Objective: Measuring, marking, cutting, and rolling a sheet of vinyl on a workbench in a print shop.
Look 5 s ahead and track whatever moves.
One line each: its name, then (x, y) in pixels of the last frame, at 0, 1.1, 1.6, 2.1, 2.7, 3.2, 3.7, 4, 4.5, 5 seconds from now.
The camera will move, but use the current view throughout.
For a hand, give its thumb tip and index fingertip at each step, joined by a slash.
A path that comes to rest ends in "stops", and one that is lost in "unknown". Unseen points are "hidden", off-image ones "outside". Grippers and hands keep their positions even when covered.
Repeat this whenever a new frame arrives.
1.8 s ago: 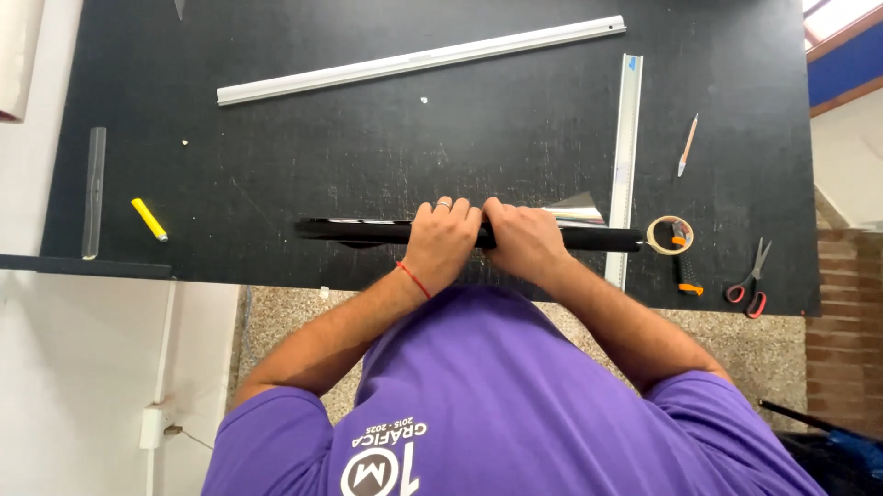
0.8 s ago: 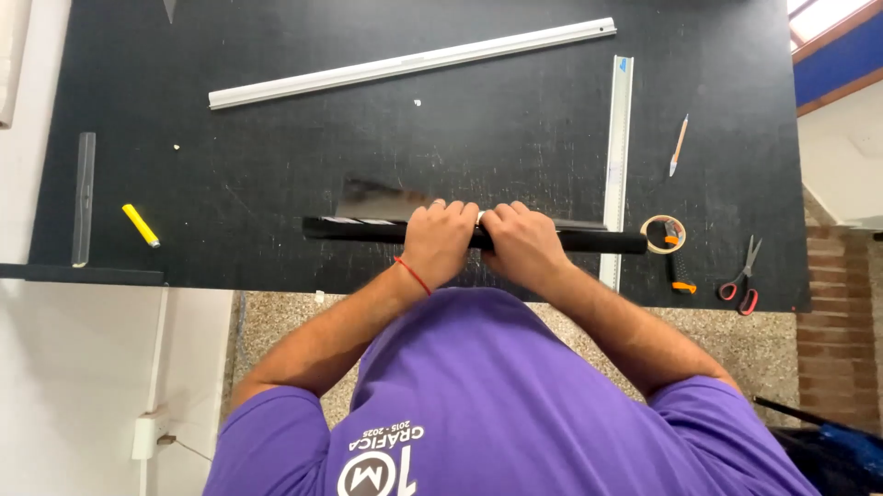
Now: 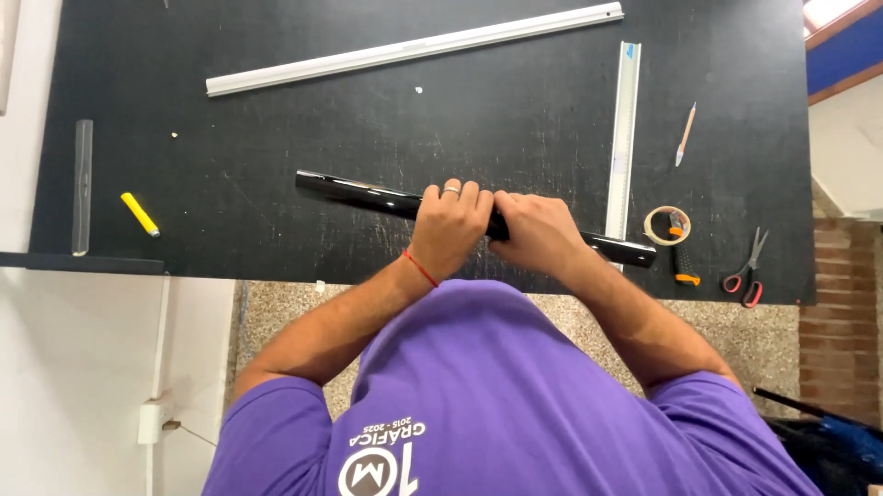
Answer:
rolled black vinyl sheet: (480, 220) (539, 195) (540, 203) (563, 180) (549, 201) (548, 207) (571, 183) (574, 181) (555, 129) (541, 158)
left hand: (480, 197)/(475, 208) (338, 161)/(420, 148) (439, 264)/(419, 258) (418, 231)/(402, 220) (393, 241)/(409, 247) (399, 235)/(405, 238) (401, 229)/(400, 235) (403, 222)/(406, 234) (548, 182)/(541, 87) (547, 161)/(560, 118)
right hand: (497, 241)/(504, 215) (543, 178)/(558, 181) (561, 202)/(566, 184) (567, 147)/(592, 165) (587, 199)/(566, 191) (577, 205)/(559, 195) (580, 147)/(574, 155) (560, 154)/(596, 180) (484, 180)/(504, 191) (488, 187)/(506, 198)

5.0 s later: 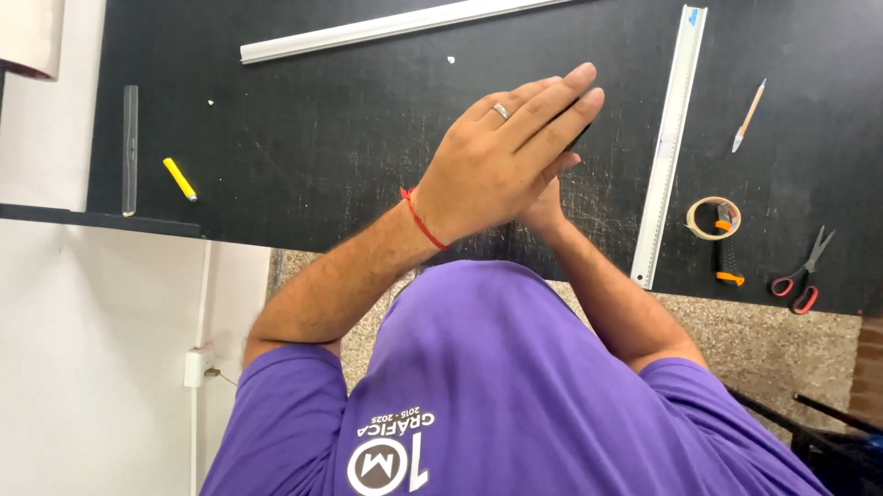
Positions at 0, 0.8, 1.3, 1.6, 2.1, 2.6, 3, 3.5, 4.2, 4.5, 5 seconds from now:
rolled black vinyl sheet: (575, 141) (565, 165) (534, 183) (527, 145) (512, 168) (444, 206) (392, 220) (414, 223) (441, 186) (442, 190) (448, 197)
strip of masking tape: (344, 263) (344, 263) (344, 263) (344, 263) (344, 263) (344, 263) (344, 263) (374, 252) (438, 228) (450, 224) (462, 223)
left hand: (578, 147)/(596, 100) (558, 164)/(590, 136) (555, 139)/(578, 119) unknown
right hand: (518, 168)/(536, 181) (504, 179)/(519, 189) (496, 193)/(509, 200) (487, 196)/(511, 206) (492, 211)/(519, 206) (459, 251)/(477, 252) (421, 268)/(436, 268) (423, 268)/(439, 273) (450, 235)/(464, 247) (452, 231)/(463, 244) (443, 256)/(461, 257)

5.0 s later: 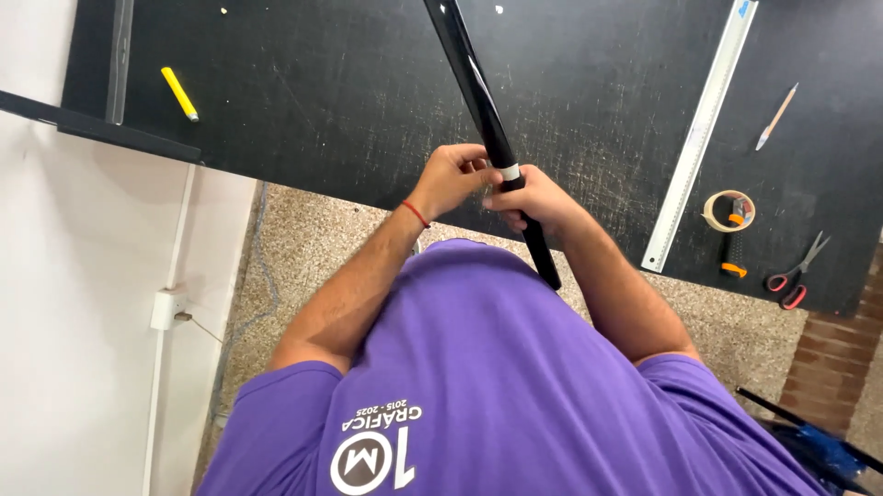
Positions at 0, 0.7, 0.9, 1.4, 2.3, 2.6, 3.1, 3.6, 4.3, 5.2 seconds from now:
rolled black vinyl sheet: (497, 143) (469, 162) (410, 181) (476, 217) (481, 227) (486, 223) (473, 225) (475, 224) (442, 162) (404, 228)
orange ballpoint pen: (777, 117) (777, 117) (777, 117) (777, 117) (777, 117) (777, 117) (777, 117) (777, 117) (777, 117) (737, 101)
strip of masking tape: (509, 172) (508, 208) (504, 191) (518, 183) (519, 191) (521, 193) (514, 188) (509, 190) (509, 168) (413, 223)
left hand: (505, 174)/(497, 162) (508, 228)/(521, 190) (505, 215)/(502, 184) (508, 216)/(511, 191) (494, 220)/(509, 190) (494, 229)/(516, 195) (513, 205)/(496, 191) (517, 214)/(486, 197) (505, 181)/(483, 153) (412, 225)/(399, 217)
right hand: (484, 204)/(505, 207) (489, 242)/(496, 234) (508, 221)/(518, 185) (521, 185)/(533, 183) (520, 186)/(530, 185) (520, 184)/(531, 187) (521, 183)/(530, 183) (514, 197)/(525, 202) (659, 192)/(666, 189) (720, 116)/(723, 98)

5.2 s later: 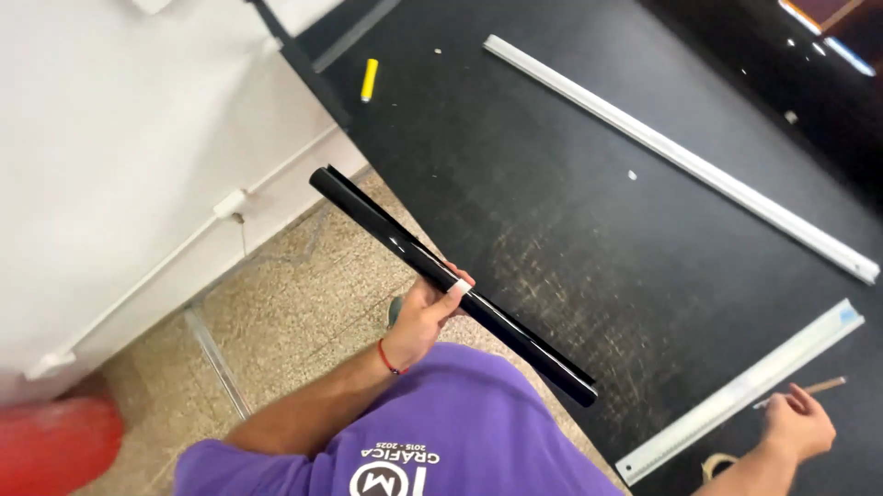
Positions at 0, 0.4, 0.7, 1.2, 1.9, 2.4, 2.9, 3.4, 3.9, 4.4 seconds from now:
rolled black vinyl sheet: (453, 285) (304, 249) (220, 236) (160, 140) (55, 84) (3, 101) outside stops
orange ballpoint pen: (803, 393) (664, 259) (565, 203) (432, 68) (120, 32) (96, 40) (90, 41) (103, 39) (102, 37) (120, 37)
strip of masking tape: (462, 287) (321, 254) (248, 244) (201, 142) (115, 64) (82, 64) stops
left hand: (460, 288)/(455, 274) (314, 257)/(314, 242) (242, 250)/(240, 229) (204, 147)/(187, 131) (120, 76)/(100, 56) (84, 78)/(65, 57) stops
right hand: (779, 394)/(792, 380) (649, 276)/(651, 260) (547, 206)/(561, 201) (407, 53)/(414, 52) (117, 76)/(120, 63) (86, 73)/(96, 69) (79, 74)/(90, 72) (86, 70)/(101, 66) (88, 73)/(103, 69) (104, 75)/(120, 69)

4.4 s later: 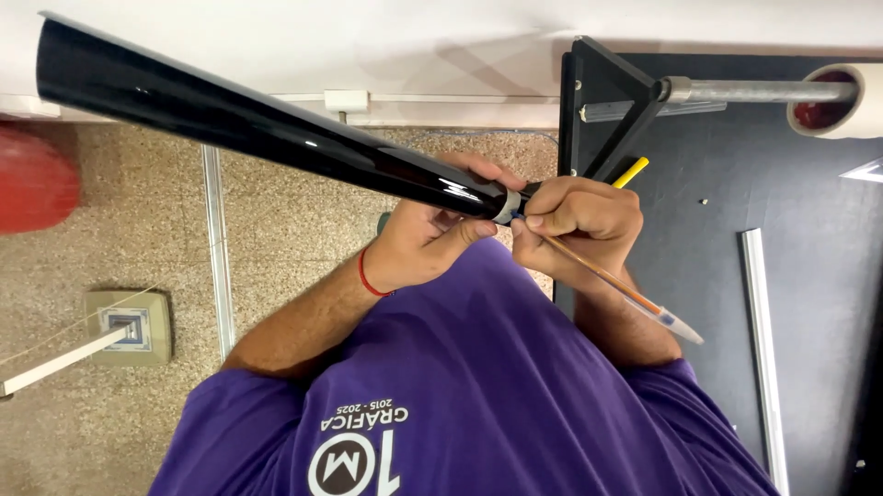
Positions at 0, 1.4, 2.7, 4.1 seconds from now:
rolled black vinyl sheet: (352, 154) (359, 157) (384, 173) (503, 420)
orange ballpoint pen: (610, 280) (630, 250) (826, 257) (675, 478)
strip of masking tape: (508, 207) (507, 210) (492, 196) outside
left hand: (492, 220)/(492, 169) (499, 222)/(499, 171) (483, 214)/(470, 170) outside
right hand: (507, 217)/(536, 236) (511, 215)/(543, 225) (660, 205)/(664, 195) outside

